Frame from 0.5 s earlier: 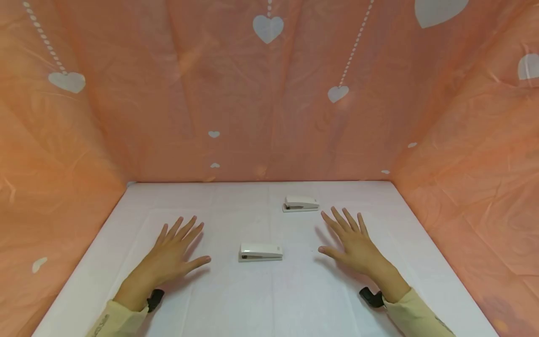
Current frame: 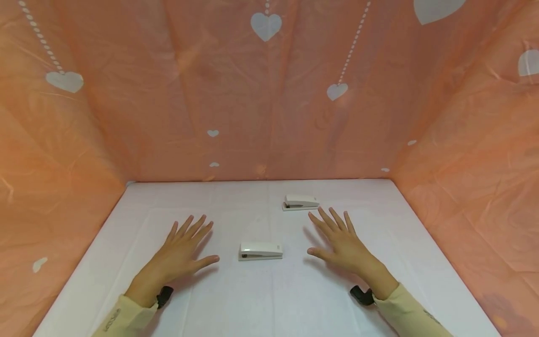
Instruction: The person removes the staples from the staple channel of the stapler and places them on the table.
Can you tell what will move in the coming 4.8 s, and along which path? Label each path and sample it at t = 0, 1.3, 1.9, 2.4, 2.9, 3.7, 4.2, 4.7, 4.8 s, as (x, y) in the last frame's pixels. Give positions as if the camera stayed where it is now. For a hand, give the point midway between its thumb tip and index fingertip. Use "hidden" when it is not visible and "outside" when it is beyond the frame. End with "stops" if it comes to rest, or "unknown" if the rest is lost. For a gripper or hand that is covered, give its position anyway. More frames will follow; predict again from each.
right hand: (305, 233) (275, 240) (263, 245) (257, 249) (251, 250) (248, 252) (248, 250) (254, 244) (256, 243)

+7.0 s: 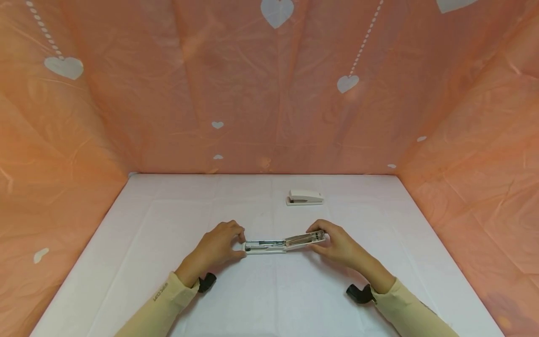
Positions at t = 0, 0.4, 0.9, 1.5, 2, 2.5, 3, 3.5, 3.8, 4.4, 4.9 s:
right hand: (305, 242) (303, 244) (288, 237) (268, 246) (261, 248) (259, 250) (258, 251) (258, 248) (256, 246) (254, 245) (252, 244)

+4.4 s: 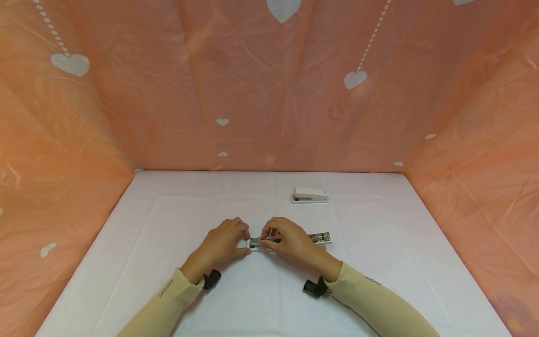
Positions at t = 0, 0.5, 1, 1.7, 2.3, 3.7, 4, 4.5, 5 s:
silver staple strip: (257, 241) (257, 240) (259, 239) (267, 242) (271, 254) (274, 264) stops
right hand: (258, 243) (256, 242) (260, 241) (269, 243) (273, 254) (274, 266) (277, 267) (278, 267) (278, 263)

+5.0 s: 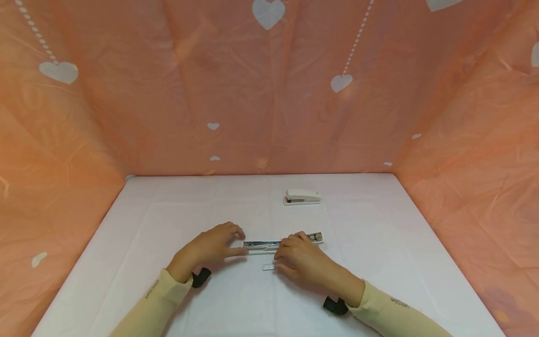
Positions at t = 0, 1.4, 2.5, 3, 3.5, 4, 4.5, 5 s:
left hand: (242, 248) (272, 198) (282, 201) stops
right hand: (271, 264) (298, 193) (292, 196) (291, 197) (292, 195) (299, 188) (308, 185) (315, 183)

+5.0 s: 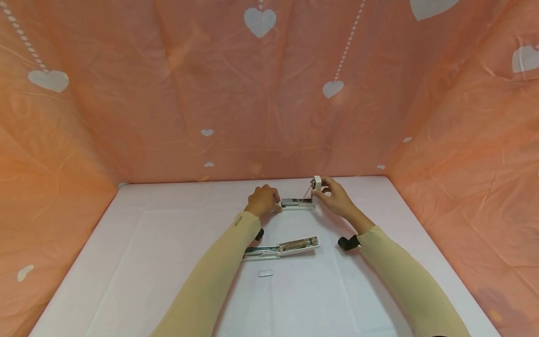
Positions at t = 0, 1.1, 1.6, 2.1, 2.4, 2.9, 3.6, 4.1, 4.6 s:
right hand: (309, 187) (326, 190) (328, 195) (323, 191) (315, 192) (298, 201) (292, 204) stops

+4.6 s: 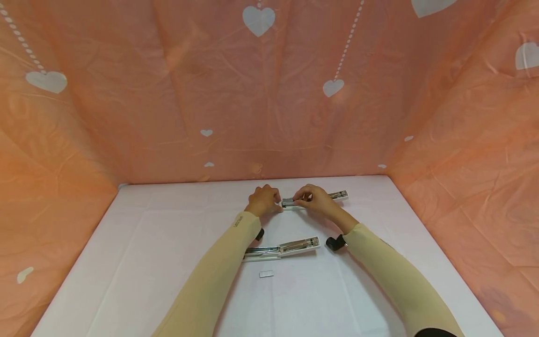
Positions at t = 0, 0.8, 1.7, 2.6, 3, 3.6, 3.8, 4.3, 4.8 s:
silver staple strip: (288, 200) (287, 200) (290, 199) (294, 210) (294, 213) (294, 217) stops
right hand: (291, 202) (287, 198) (291, 198) (295, 209) (295, 212) (294, 216) (295, 218) stops

